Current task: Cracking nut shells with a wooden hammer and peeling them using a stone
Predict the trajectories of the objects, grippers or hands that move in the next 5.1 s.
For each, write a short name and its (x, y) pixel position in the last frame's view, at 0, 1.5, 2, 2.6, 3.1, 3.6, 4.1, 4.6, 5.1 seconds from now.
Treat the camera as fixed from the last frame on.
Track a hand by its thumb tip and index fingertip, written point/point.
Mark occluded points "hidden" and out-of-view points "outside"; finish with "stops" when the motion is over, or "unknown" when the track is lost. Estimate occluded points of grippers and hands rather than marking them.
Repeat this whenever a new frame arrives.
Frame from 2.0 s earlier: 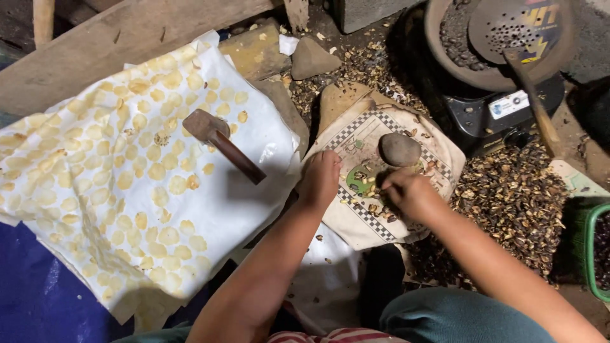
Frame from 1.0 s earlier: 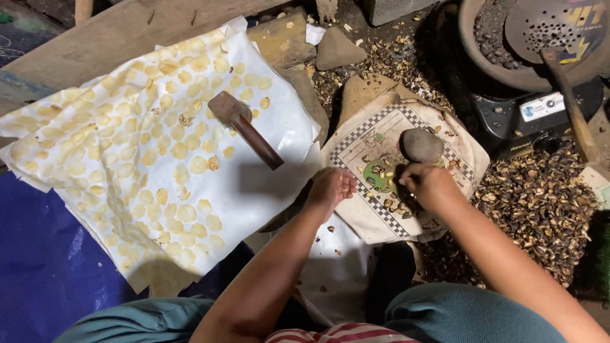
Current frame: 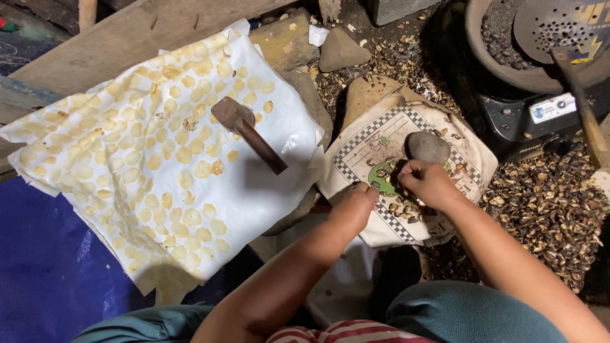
hammer with brown handle: (245, 128) (245, 128) (245, 128) (191, 172) (164, 178) (160, 173) (122, 179) (145, 182) (122, 184)
handful of peeled nut kernels: hidden hidden hidden hidden hidden (130, 211) (126, 222) (123, 234) hidden
left hand: (378, 205)/(376, 201) (314, 174)/(328, 172) (30, 214)/(43, 200) (190, 169)/(188, 166) (158, 187)/(154, 182) (130, 201)/(136, 197) (177, 186)/(173, 184) (125, 218)/(134, 211) (176, 197)/(176, 192)
right hand: (402, 184)/(402, 185) (336, 203)/(328, 194) (269, 153)/(280, 131) (202, 180)/(217, 170) (178, 184)/(189, 170) (173, 180)/(185, 164) (137, 182)/(153, 175) (164, 191)/(176, 176) (140, 189)/(156, 181)

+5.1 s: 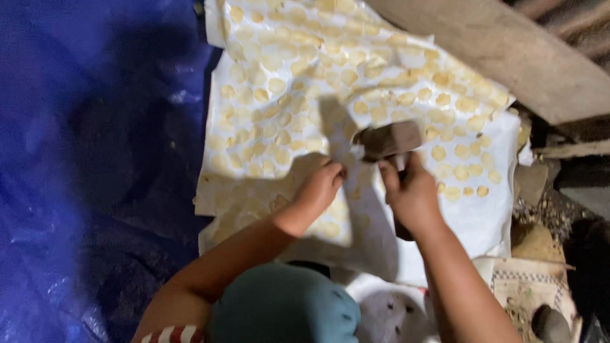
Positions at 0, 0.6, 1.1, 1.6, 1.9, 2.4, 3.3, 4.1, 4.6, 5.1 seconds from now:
hammer with brown handle: (394, 157) (388, 191) (446, 263) (519, 251) (483, 238) (462, 241) (461, 239) (580, 289) (447, 248) (440, 242)
white sheet with flattened yellow chips: (353, 138) (353, 138) (360, 140) (388, 153) stops
left hand: (343, 178)/(346, 173) (321, 123)/(323, 128) (388, 165)/(395, 160) (432, 209)/(440, 201) (422, 198)/(429, 184) (388, 173)/(390, 169) (388, 164)/(389, 154) (418, 223)/(419, 218) (380, 167)/(388, 154) (383, 174)/(382, 174)
right hand: (382, 168)/(397, 175) (379, 201)/(393, 208) (428, 272)/(446, 268) (490, 251)/(498, 260) (470, 254)/(485, 241) (447, 246)/(462, 257) (441, 246)/(449, 251) (527, 293)/(524, 284) (428, 252)/(447, 258) (421, 251)/(436, 259)

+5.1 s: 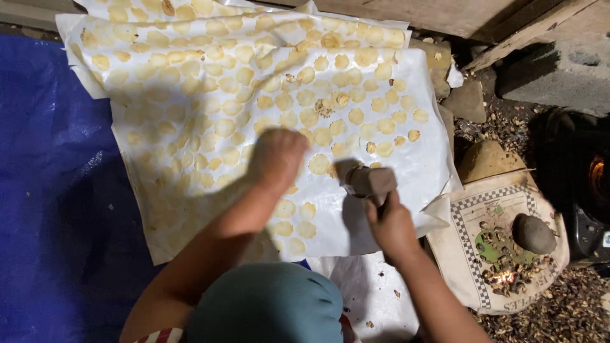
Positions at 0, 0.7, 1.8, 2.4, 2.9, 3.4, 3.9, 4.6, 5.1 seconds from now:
hammer with brown handle: (376, 188) (359, 189) (341, 198) (346, 190) (350, 193) (346, 165) (369, 206) (397, 219) (580, 181)
left hand: (306, 142)/(305, 143) (290, 135)/(293, 125) (294, 139)/(293, 136) (291, 149)/(289, 146) (305, 174)/(304, 169) (264, 133)/(267, 117) (288, 137)/(298, 122) (312, 129)/(314, 138) (380, 161)/(390, 144)
right hand: (365, 202)/(384, 204) (353, 209)/(373, 206) (338, 210)/(358, 204) (338, 204)/(359, 200) (342, 206)/(342, 190) (331, 185)/(354, 183) (359, 224)/(373, 213) (385, 230)/(399, 229) (538, 195)/(523, 187)

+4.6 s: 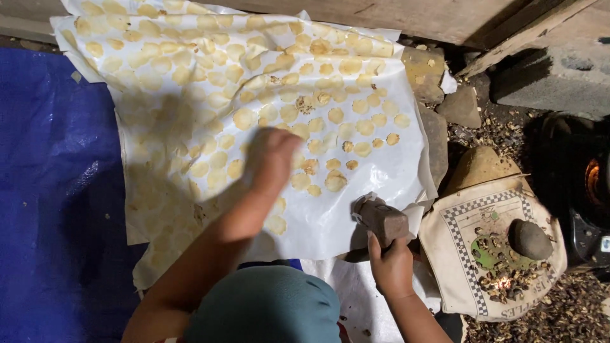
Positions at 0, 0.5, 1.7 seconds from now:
hammer with brown handle: (385, 227) (557, 185) (392, 166)
left hand: (295, 140)/(298, 148) (367, 170)/(377, 152) (279, 164)/(255, 133)
right hand: (373, 238)/(388, 236) (513, 202)/(499, 194) (383, 176)/(399, 180)

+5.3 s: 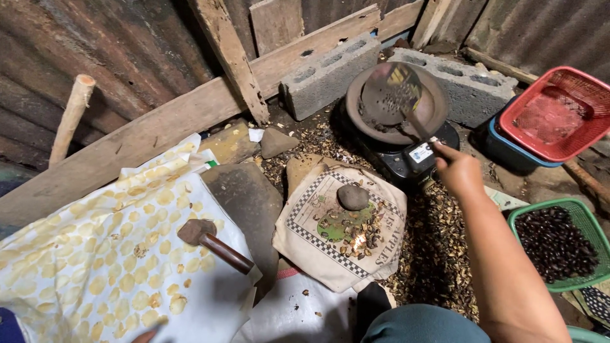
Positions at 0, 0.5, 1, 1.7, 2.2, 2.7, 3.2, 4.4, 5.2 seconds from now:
round gray stone: (353, 197) (353, 197) (358, 198) (489, 171) (403, 210) (354, 240) stops
apple-print cloth with checkered border: (340, 225) (340, 225) (352, 230) (390, 221) (363, 214) (345, 226) stops
perforated metal ladle: (402, 105) (412, 109) (420, 109) (420, 109) (420, 109) (420, 109) (425, 99) (424, 103) (398, 109)
right hand: (438, 164)/(436, 146) (437, 152)/(438, 143) (355, 218)/(347, 204) (474, 182)/(499, 139) (392, 219)/(394, 187) (384, 212)/(386, 207) (447, 149)/(448, 137) (450, 154)/(451, 149) (441, 163)/(437, 157)

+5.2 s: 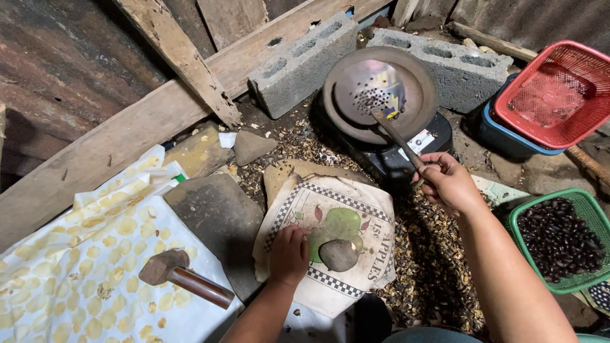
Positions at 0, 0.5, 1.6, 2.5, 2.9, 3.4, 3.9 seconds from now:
perforated metal ladle: (376, 109) (382, 109) (384, 111) (391, 107) (417, 74) (403, 104) (404, 100)
left hand: (306, 241)/(307, 232) (306, 235)/(310, 232) (298, 246)/(300, 241) (296, 242)/(298, 237) (327, 188)/(330, 182) outside/(408, 306) (314, 263)/(307, 269)
right hand: (427, 166)/(423, 159) (428, 172)/(432, 162) (428, 156)/(429, 152) (419, 163)/(431, 154) (452, 161)/(458, 136) (440, 175)/(445, 161) (427, 172)/(435, 160)

